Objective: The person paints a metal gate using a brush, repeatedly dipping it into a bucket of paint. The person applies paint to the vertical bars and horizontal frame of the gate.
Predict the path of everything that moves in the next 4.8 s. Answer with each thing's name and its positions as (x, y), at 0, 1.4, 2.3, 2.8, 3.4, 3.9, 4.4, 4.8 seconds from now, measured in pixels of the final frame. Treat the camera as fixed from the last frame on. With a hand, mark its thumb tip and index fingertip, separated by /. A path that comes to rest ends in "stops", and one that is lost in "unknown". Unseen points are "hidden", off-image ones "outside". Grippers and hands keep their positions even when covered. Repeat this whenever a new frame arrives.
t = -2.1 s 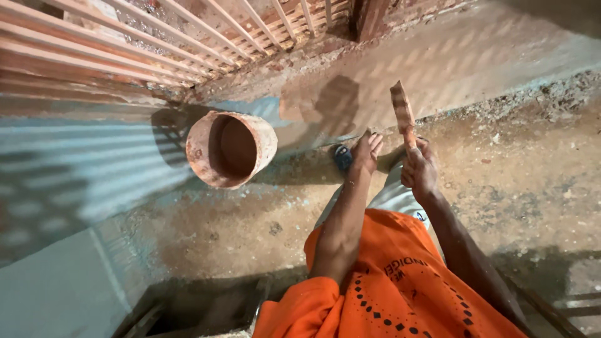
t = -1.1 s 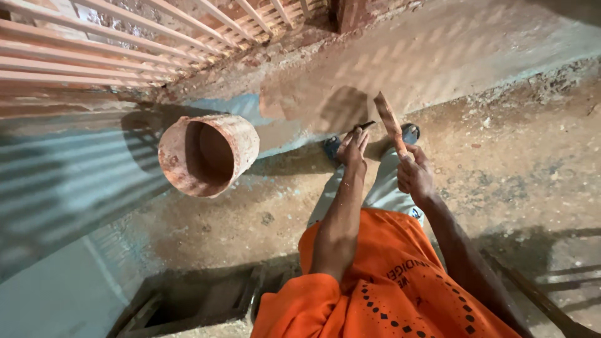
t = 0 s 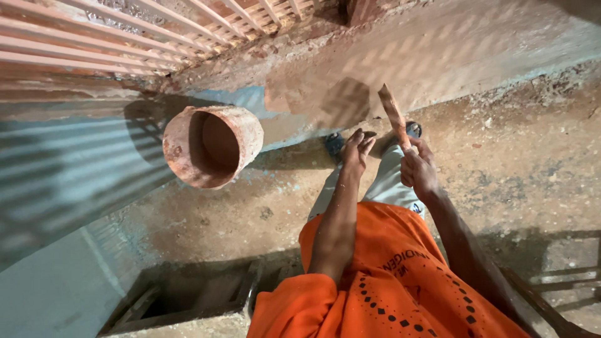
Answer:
wide paint brush: (395, 119) (385, 123) (385, 120) (379, 120) (381, 119) (375, 120) (378, 120) (340, 129)
small flat metal scraper: (367, 134) (340, 131) (328, 136) (319, 136) (320, 134) (298, 140) (304, 137) (304, 138)
left hand: (364, 124)/(366, 118) (350, 124)/(350, 122) (339, 124)/(336, 129) (325, 122)/(324, 128) (325, 130)/(320, 128) (295, 132)/(292, 133) stops
right hand: (408, 147)/(402, 141) (401, 150)/(396, 144) (401, 147)/(396, 143) (396, 147)/(392, 141) (398, 146)/(394, 141) (393, 146)/(388, 139) (395, 146)/(391, 141) (363, 148)/(357, 146)

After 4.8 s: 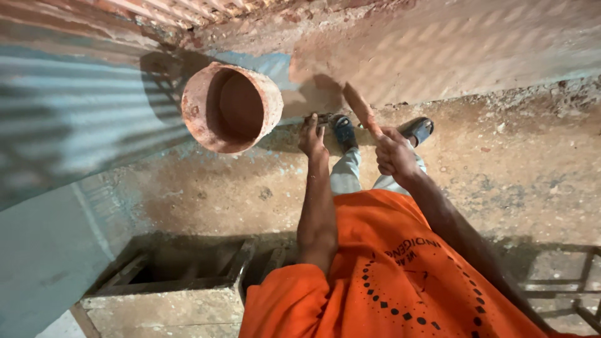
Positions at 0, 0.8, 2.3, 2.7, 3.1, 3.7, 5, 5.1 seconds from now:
wide paint brush: (362, 111) (373, 102) (491, 66) (499, 57) (433, 80) (543, 61) (475, 78) (488, 79)
small flat metal scraper: (320, 117) (369, 128) (413, 105) (419, 106) (427, 105) (439, 103) (452, 99) (456, 96)
left hand: (313, 110)/(307, 109) (378, 112)/(370, 109) (415, 98)/(415, 96) (422, 95)/(419, 92) (450, 94)/(440, 83) (450, 88)/(437, 90) (471, 69)/(459, 67) (473, 76)/(458, 73)
right hand: (384, 133)/(376, 131) (386, 126)/(382, 124) (507, 88)/(506, 99) (518, 85)/(507, 81) (451, 95)/(443, 96) (562, 91)/(549, 92) (498, 102)/(486, 97) (509, 99)/(497, 96)

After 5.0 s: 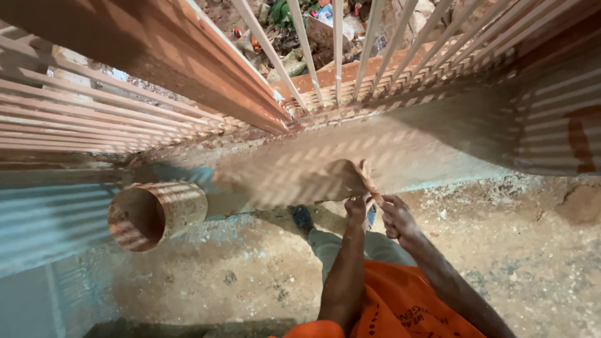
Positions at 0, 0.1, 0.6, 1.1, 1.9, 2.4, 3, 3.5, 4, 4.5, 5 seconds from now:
wide paint brush: (368, 182) (381, 182) (447, 171) (460, 168) (376, 158) (343, 164) (201, 193) (183, 206) (180, 195) (348, 156) (377, 138)
small flat metal scraper: (355, 198) (358, 195) (360, 198) (360, 198) (271, 210) (179, 226) (142, 219) (141, 225) (139, 225) (134, 225) (133, 218)
left hand: (362, 176)/(360, 172) (366, 181)/(360, 176) (374, 189)/(368, 187) (378, 187)/(371, 181) (276, 203)/(276, 200) (181, 215)/(184, 212) (140, 214)/(135, 212) (137, 217)/(137, 212) (137, 217)/(137, 214) (135, 217)/(131, 218) (137, 213)/(124, 218)
right hand: (386, 202)/(381, 197) (397, 199)/(392, 196) (454, 198)/(454, 195) (466, 195)/(467, 190) (387, 179)/(390, 180) (345, 167)/(346, 183) (224, 217)/(228, 197) (190, 203)/(193, 201) (206, 188)/(210, 186) (361, 156)/(360, 153) (375, 145)/(369, 146)

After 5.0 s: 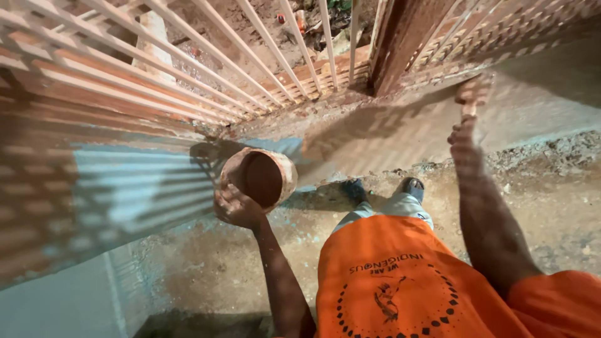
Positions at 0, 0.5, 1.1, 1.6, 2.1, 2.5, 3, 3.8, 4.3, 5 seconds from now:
wide paint brush: (471, 98) (419, 119) (397, 119) outside (475, 95) (525, 70) (488, 89) (486, 88) (466, 98) (542, 88)
small flat metal scraper: (225, 191) (257, 168) (244, 175) (328, 138) (464, 34) outside outside outside outside outside
left hand: (230, 185)/(216, 191) (280, 152)/(250, 155) (257, 157)/(233, 168) (363, 132)/(338, 118) (507, 38)/(465, 18) outside outside outside outside outside
right hand: (469, 105)/(460, 108) (429, 128)/(422, 124) (421, 134)/(416, 134) outside/(596, 82) (491, 95)/(479, 102) (538, 86)/(520, 92) (516, 94)/(508, 87) (503, 96)/(501, 91) (474, 105)/(469, 99) (554, 88)/(560, 82)

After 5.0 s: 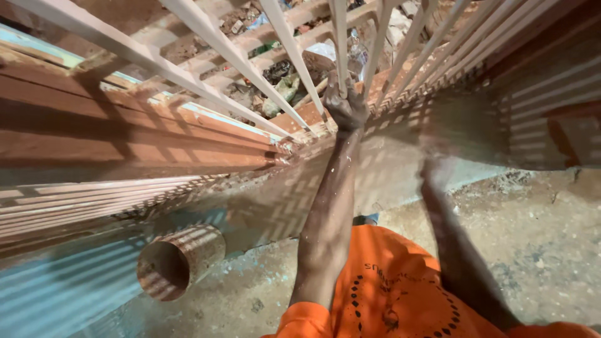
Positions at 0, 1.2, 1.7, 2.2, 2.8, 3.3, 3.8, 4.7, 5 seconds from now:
wide paint brush: (431, 143) (370, 162) (408, 146) (379, 163) (363, 172) (461, 144) (366, 169) (408, 142) (353, 185)
right hand: (438, 144)/(446, 136) (385, 173)/(386, 160) (409, 157)/(415, 147) (395, 172)/(399, 165) (372, 183)/(376, 172) (477, 150)/(483, 143) (368, 179)/(369, 166) (407, 153)/(415, 148) (354, 186)/(359, 180)

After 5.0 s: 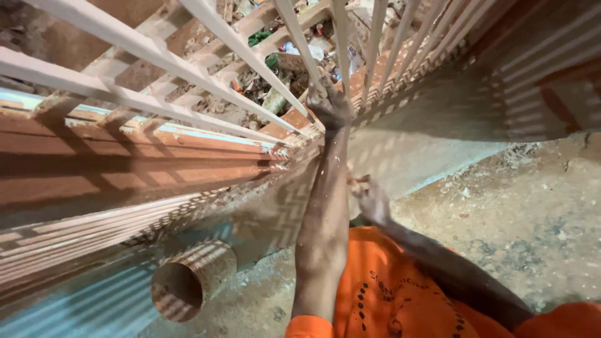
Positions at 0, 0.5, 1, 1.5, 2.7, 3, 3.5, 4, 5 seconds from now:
wide paint brush: (354, 182) (465, 104) (457, 110) (456, 114) (467, 109) (401, 130) (392, 135) (369, 152) (360, 168)
small flat metal scraper: (295, 66) (296, 65) (297, 61) (309, 64) hidden hidden hidden hidden hidden
left hand: (323, 73)/(324, 71) (323, 74)/(326, 74) (325, 74)/(330, 79) (324, 77)/(331, 82) (325, 79)/(331, 85) (327, 79)/(330, 80) (327, 79)/(326, 75) stops
right hand: (356, 183)/(360, 176) (462, 106)/(461, 104) (468, 113)/(466, 115) (458, 125)/(471, 114) (472, 130)/(481, 116) (405, 155)/(406, 140) (406, 144)/(405, 139) (376, 169)/(383, 157) (364, 175)/(370, 168)

